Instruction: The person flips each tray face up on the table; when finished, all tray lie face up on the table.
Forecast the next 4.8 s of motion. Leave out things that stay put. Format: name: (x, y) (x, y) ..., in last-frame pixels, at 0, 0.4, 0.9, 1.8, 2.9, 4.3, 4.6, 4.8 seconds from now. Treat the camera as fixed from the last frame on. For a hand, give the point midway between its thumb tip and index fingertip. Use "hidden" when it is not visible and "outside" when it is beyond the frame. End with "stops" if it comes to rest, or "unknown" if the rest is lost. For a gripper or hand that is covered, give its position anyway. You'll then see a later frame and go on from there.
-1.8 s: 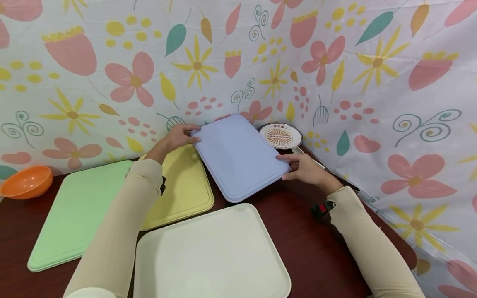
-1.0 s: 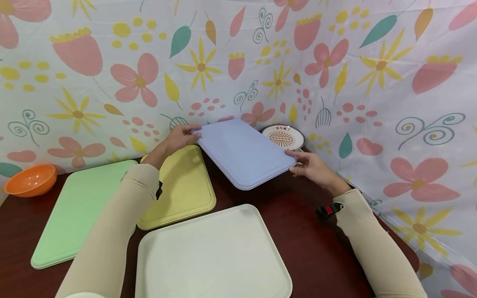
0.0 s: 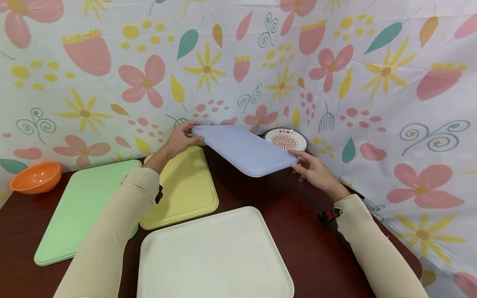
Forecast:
blue plastic tray: (244, 150) (245, 146) (243, 138) (243, 127) (247, 117) (248, 136) (248, 138) (248, 143)
left hand: (209, 131) (209, 129) (206, 123) (205, 115) (204, 112) (207, 120) (209, 120) (211, 121)
right hand: (297, 158) (300, 152) (299, 145) (296, 140) (306, 133) (301, 150) (300, 153) (299, 159)

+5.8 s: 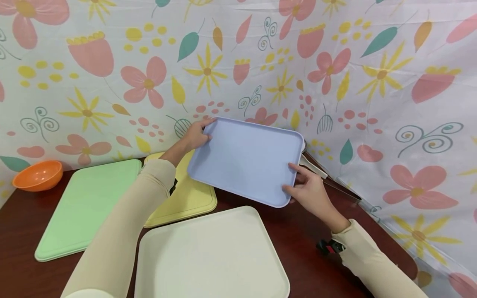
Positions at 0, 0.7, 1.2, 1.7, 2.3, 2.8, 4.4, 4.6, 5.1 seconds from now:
blue plastic tray: (247, 161) (248, 168) (248, 170) (249, 170) (251, 170) (251, 170) (252, 170) (251, 171) (246, 169)
left hand: (221, 128) (231, 129) (229, 135) (228, 139) (234, 140) (237, 140) unknown
right hand: (292, 176) (291, 184) (292, 184) (291, 184) (291, 187) (288, 190) (276, 191) (276, 192) (269, 196)

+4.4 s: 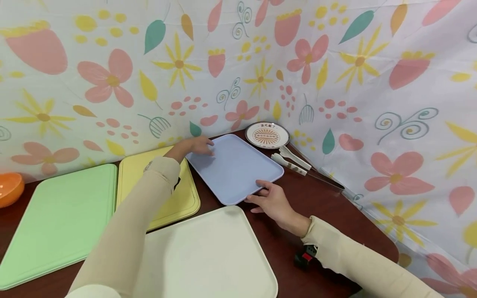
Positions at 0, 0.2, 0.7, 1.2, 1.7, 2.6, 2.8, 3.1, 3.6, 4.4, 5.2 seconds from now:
blue plastic tray: (234, 167) (234, 168) (227, 167) (217, 168) stops
right hand: (260, 188) (259, 189) (252, 193) (247, 194) (243, 194) (221, 181) (203, 172) (188, 158) (172, 155) (175, 149) (174, 151)

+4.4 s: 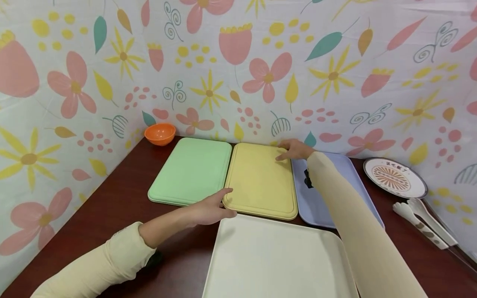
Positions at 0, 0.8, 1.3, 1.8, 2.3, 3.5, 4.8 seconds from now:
yellow plastic tray: (261, 180) (261, 180) (261, 180) (261, 179) (261, 180) (264, 176) (269, 172)
right hand: (285, 152) (283, 153) (284, 152) (282, 146) (283, 147) (292, 144) (302, 138)

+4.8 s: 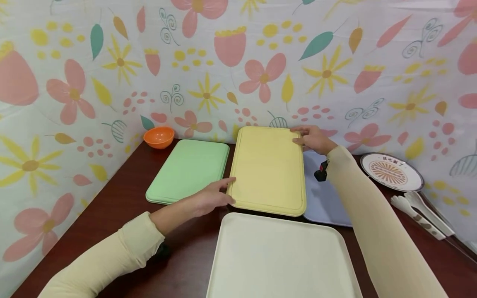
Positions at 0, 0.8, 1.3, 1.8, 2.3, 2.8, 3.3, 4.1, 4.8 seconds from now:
yellow plastic tray: (268, 171) (274, 159) (283, 154) (286, 150) (289, 148) (290, 141) (285, 139) (288, 154) (288, 157)
left hand: (244, 190) (245, 179) (246, 176) (243, 171) (241, 170) (238, 166) (234, 162) (239, 162) (241, 163)
right hand: (299, 136) (316, 121) (332, 116) (342, 114) (349, 118) (352, 117) (355, 119) (351, 138) (358, 142)

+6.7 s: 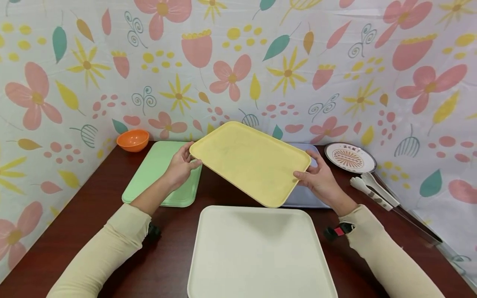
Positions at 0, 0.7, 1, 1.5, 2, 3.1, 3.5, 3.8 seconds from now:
yellow plastic tray: (250, 162) (249, 165) (245, 167) (241, 167) (240, 171) (242, 177) stops
left hand: (205, 151) (207, 145) (206, 143) (207, 141) (210, 144) (216, 152) (221, 151) (222, 149)
right hand: (308, 162) (303, 176) (300, 180) (290, 185) (286, 189) (284, 199) stops

